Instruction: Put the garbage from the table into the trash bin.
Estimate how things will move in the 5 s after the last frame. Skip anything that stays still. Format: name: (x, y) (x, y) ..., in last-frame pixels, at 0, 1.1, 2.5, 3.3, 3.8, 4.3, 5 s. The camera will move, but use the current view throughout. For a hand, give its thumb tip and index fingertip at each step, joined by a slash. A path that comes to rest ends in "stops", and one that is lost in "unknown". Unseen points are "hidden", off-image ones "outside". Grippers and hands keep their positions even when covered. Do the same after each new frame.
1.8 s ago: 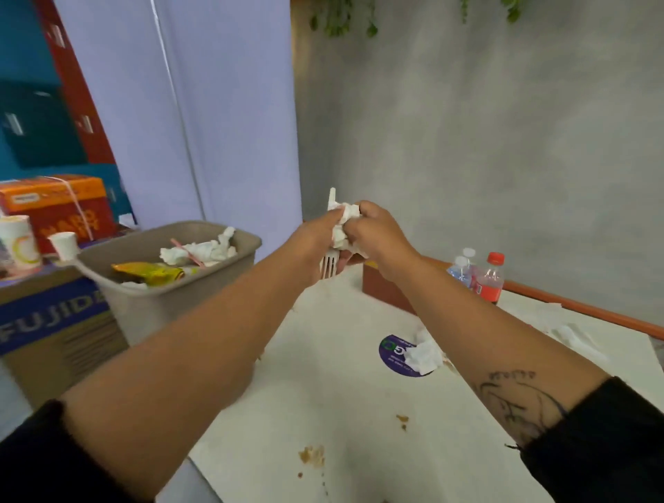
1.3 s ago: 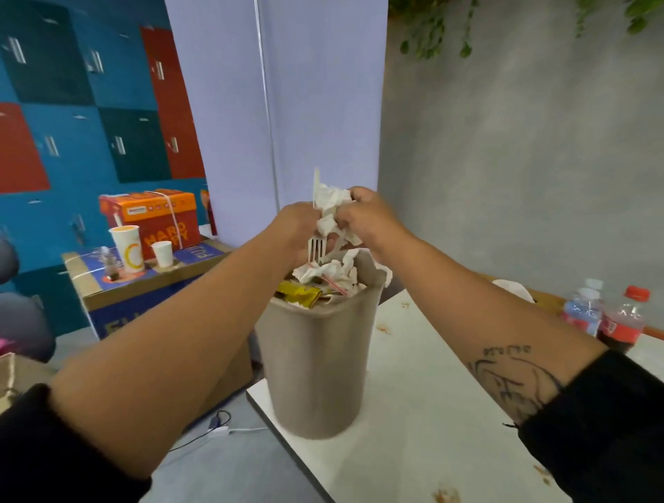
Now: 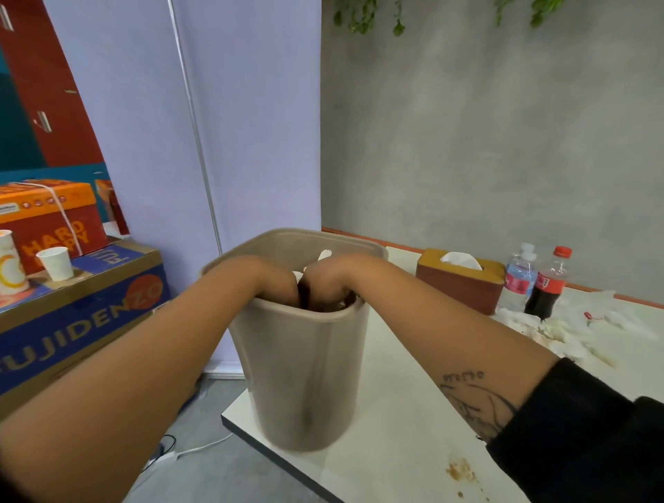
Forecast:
crumpled tissues with plastic fork: (307, 272) (336, 280) hidden hidden hidden hidden hidden
folded white napkin: (629, 323) (629, 323) (629, 323) (629, 323) (622, 316) (630, 320) (594, 357)
left hand: (299, 309)/(306, 293) (389, 207)/(382, 209) (642, 347)/(643, 348) (615, 348)/(616, 348) (615, 347)/(618, 348) (636, 328)/(615, 318) (593, 321)/(575, 319)
right hand: (310, 305)/(309, 305) (392, 233)/(380, 217) outside (619, 333)/(615, 319) (630, 325)/(623, 324) (659, 316)/(654, 307) (610, 346)/(608, 338)

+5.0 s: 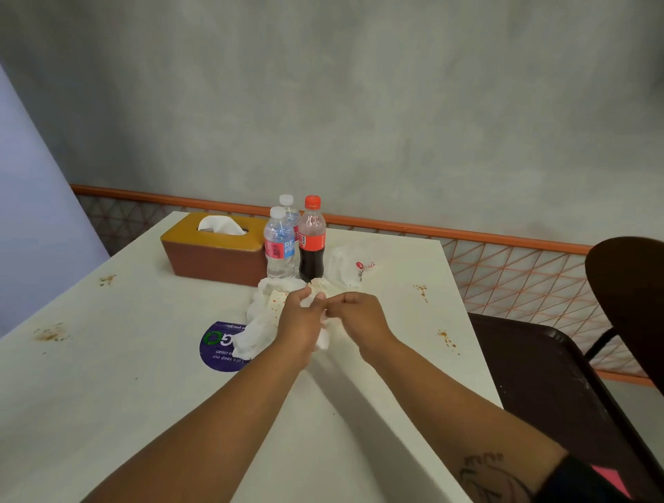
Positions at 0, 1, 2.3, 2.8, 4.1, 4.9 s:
folded white napkin: (321, 330) (301, 343) hidden hidden hidden hidden
translucent plastic bag with red logo: (349, 267) (348, 269) (263, 313) (5, 322) outside outside
left hand: (320, 288)/(312, 285) (314, 298)/(314, 301) (271, 320)/(277, 320) (38, 303)/(59, 293) outside outside
right hand: (330, 315)/(321, 311) (360, 274)/(359, 272) (249, 360)/(257, 328) outside outside outside

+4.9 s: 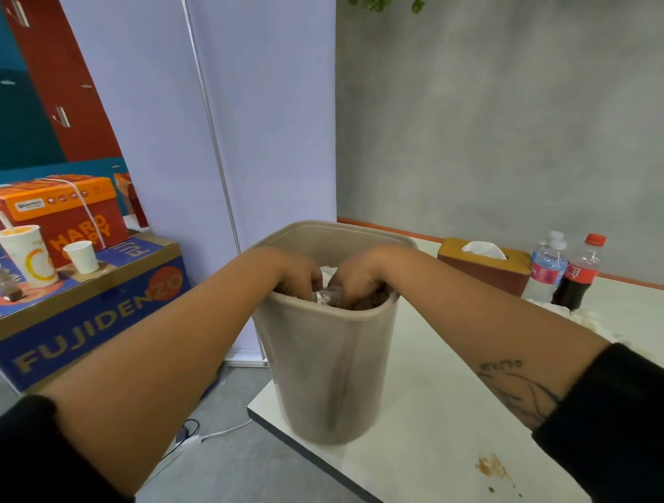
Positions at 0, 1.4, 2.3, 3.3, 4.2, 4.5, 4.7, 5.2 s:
translucent plastic bag with red logo: (328, 288) (360, 260) stops
crumpled stained tissue: (596, 324) (596, 324) (591, 340) (626, 318) (607, 356) (583, 368) stops
left hand: (310, 306)/(321, 293) (601, 255)/(605, 261) (577, 331)/(585, 337) (606, 308)/(580, 316) (589, 332)/(571, 334) (579, 345)/(570, 346) (573, 346)/(560, 347) (578, 344)/(572, 347)
right hand: (334, 307)/(334, 305) (638, 273)/(654, 276) (611, 351)/(595, 328) (647, 337)/(663, 341) (621, 353)/(630, 352) (645, 351)/(625, 331) (659, 355)/(625, 328) (654, 351)/(634, 345)

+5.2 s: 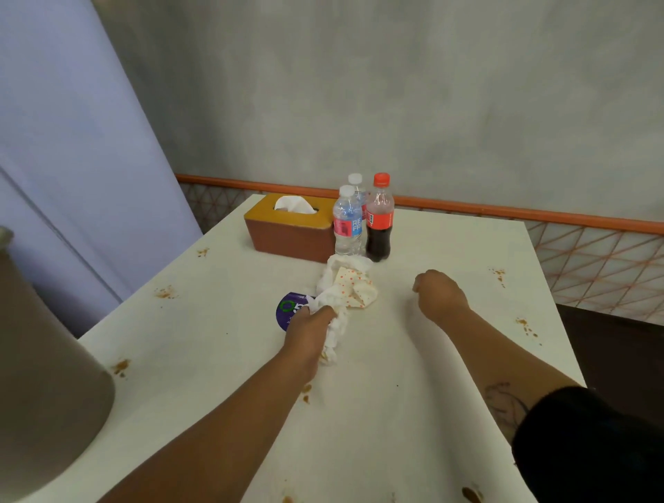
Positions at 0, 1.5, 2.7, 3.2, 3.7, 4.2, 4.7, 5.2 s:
crumpled stained tissue: (331, 340) outside outside outside hidden hidden hidden hidden
crumpled white tissue: (323, 302) (323, 302) (323, 302) (323, 302) (323, 302) (332, 307) (324, 311) (295, 278)
left hand: (332, 309)/(333, 312) outside outside (120, 176)/(130, 161) (320, 283)/(323, 275) (296, 307)/(306, 299) (294, 304)/(301, 300) (289, 265)/(299, 272)
right hand: (430, 293)/(420, 288) outside outside (187, 193)/(177, 181) (366, 265)/(368, 267) (340, 305)/(333, 289) (326, 308)/(324, 298) (297, 294)/(294, 306)

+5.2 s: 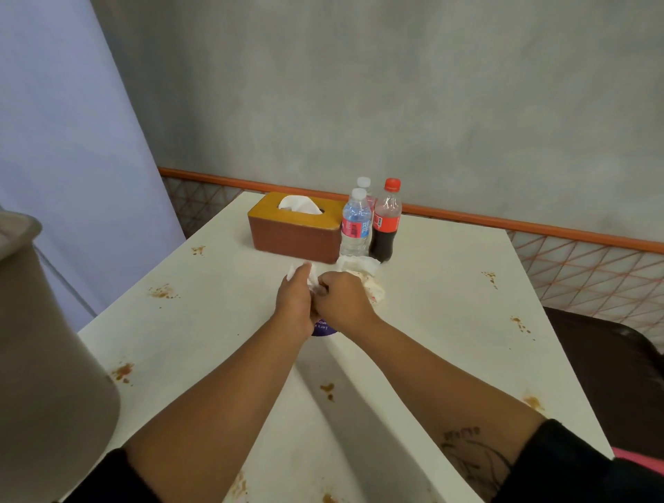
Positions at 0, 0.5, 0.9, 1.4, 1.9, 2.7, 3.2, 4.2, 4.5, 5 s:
crumpled white tissue: (306, 278) (297, 302) (291, 314) (310, 316) hidden hidden hidden hidden hidden hidden
orange-dotted paper wrapper: (370, 287) (354, 283) (356, 286) (369, 282) (315, 299) (271, 314) (273, 309) (182, 328) outside outside
thin white wrapper sheet: (358, 265) (358, 265) (358, 265) (358, 265) (358, 265) (358, 265) (341, 275) (203, 278) outside outside
left hand: (310, 264)/(317, 271) (308, 293)/(308, 292) (302, 296)/(302, 306) (318, 283)/(316, 301) (328, 288)/(323, 289) (269, 303)/(265, 298) (271, 299)/(265, 295) (172, 286)/(184, 295) outside outside
right hand: (320, 293)/(320, 305) (364, 276)/(365, 267) (363, 287)/(375, 280) (381, 284)/(390, 279) (330, 300)/(340, 300) (328, 274)/(352, 257) (346, 253)/(355, 252) (171, 276)/(179, 260) outside outside

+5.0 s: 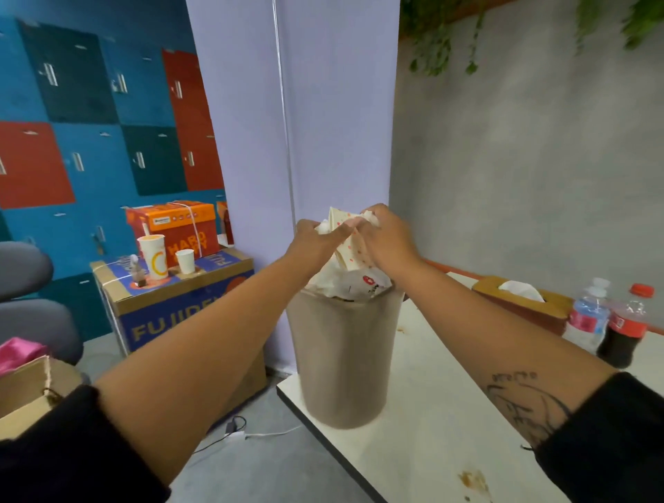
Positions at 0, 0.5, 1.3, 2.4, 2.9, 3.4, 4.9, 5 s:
beige trash bin: (344, 344) (344, 344) (344, 344) (339, 334) (272, 335) (158, 428) outside outside
orange-dotted paper wrapper: (348, 239) (347, 278) hidden outside stops
thin white wrapper sheet: (368, 219) (346, 290) hidden outside stops
left hand: (351, 216)/(335, 232) (338, 292)/(347, 263) (349, 315)/(360, 297) (288, 263)/(279, 270) (196, 250)/(200, 254) (63, 346)/(54, 352) (256, 499)/(260, 498) outside
right hand: (359, 215)/(359, 216) (340, 273)/(351, 256) (348, 305)/(353, 317) (416, 279)/(403, 276) (347, 271)/(333, 273) (231, 350)/(215, 358) outside outside

